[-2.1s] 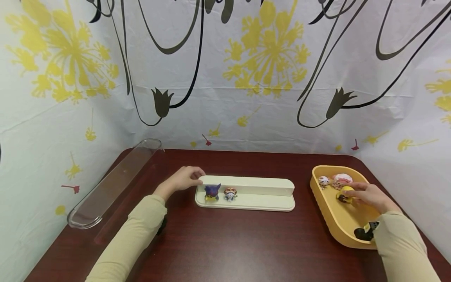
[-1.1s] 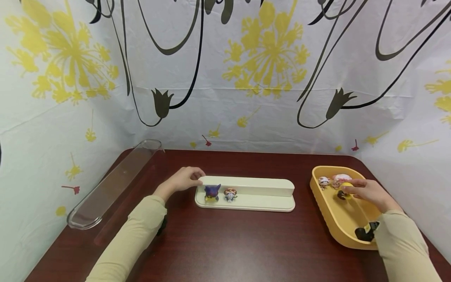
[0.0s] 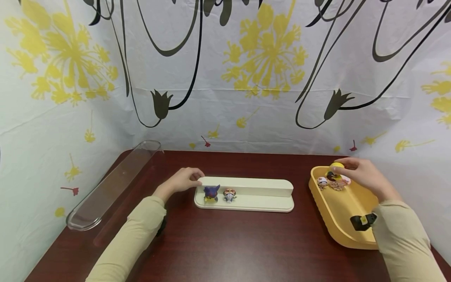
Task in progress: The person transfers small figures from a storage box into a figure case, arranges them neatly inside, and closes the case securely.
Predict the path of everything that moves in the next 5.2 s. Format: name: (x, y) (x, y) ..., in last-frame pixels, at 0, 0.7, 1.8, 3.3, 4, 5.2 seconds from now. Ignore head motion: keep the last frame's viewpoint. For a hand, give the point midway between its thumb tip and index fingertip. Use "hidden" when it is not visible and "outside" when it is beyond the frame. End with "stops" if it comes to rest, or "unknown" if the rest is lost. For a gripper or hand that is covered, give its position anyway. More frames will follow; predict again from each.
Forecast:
yellow figurine: (335, 171) (321, 166) (284, 172) (251, 191) (247, 195) (246, 195)
right hand: (338, 166) (323, 161) (285, 168) (252, 187) (247, 192) (246, 194)

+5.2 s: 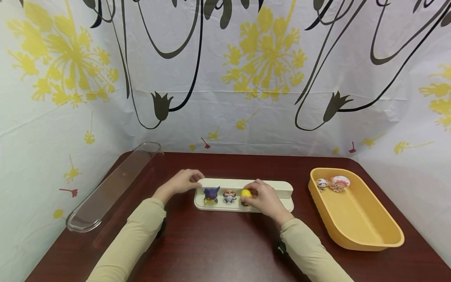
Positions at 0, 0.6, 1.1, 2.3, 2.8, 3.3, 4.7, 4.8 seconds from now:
right hand: (246, 195) (249, 194) (257, 184) (313, 152) (330, 153) (336, 158) (329, 174) (328, 175)

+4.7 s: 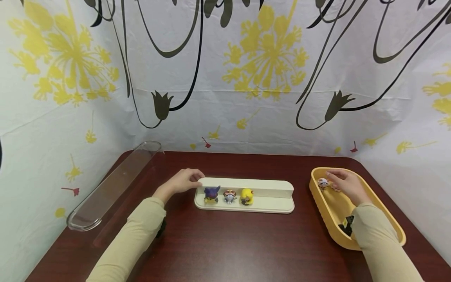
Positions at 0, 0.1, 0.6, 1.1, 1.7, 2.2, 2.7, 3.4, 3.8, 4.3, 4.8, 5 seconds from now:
small white figurine: (323, 184) (323, 184) (322, 184) (322, 184) (322, 184) (323, 184) (325, 176) (321, 166) (313, 164) (300, 166) (291, 170) (287, 172)
right hand: (330, 174) (329, 175) (326, 180) (325, 181) (325, 182) (326, 182) (330, 173) (325, 163) (317, 161) (304, 164) (294, 169) (291, 172)

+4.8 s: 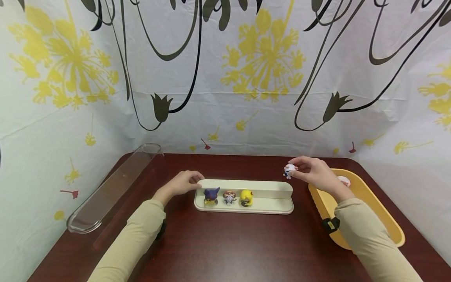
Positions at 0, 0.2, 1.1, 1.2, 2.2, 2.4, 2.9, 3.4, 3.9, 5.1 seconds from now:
small white figurine: (290, 171) (285, 173) (271, 191) (269, 193) (263, 199) stops
right hand: (293, 170) (289, 172) (273, 190) (272, 192) (266, 198) (266, 198) (266, 198) (267, 197) (272, 193) (338, 149)

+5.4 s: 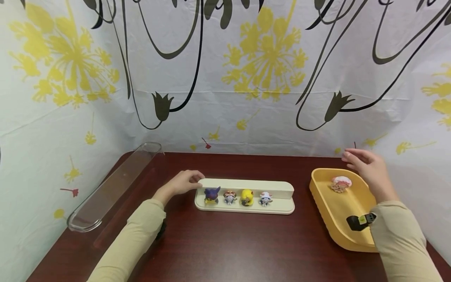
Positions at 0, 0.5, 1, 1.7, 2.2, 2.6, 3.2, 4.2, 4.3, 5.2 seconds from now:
pink and white figurine: (341, 184) (341, 184) (341, 184) (341, 184) (341, 184) (341, 184) (340, 184) (338, 174) (337, 173) (318, 165)
right hand: (349, 153) (351, 162) (354, 171) (350, 175) (347, 178) (345, 179) (344, 180) (344, 171) (343, 170) (322, 162)

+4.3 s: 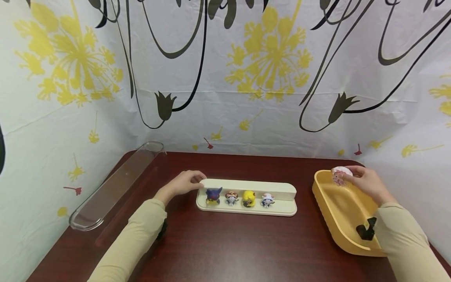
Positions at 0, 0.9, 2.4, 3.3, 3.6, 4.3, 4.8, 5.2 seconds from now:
pink and white figurine: (341, 175) (321, 167) (291, 196) (287, 201) stops
right hand: (347, 172) (326, 164) (293, 194) (290, 199) (289, 199) (290, 198) (297, 193) (303, 187)

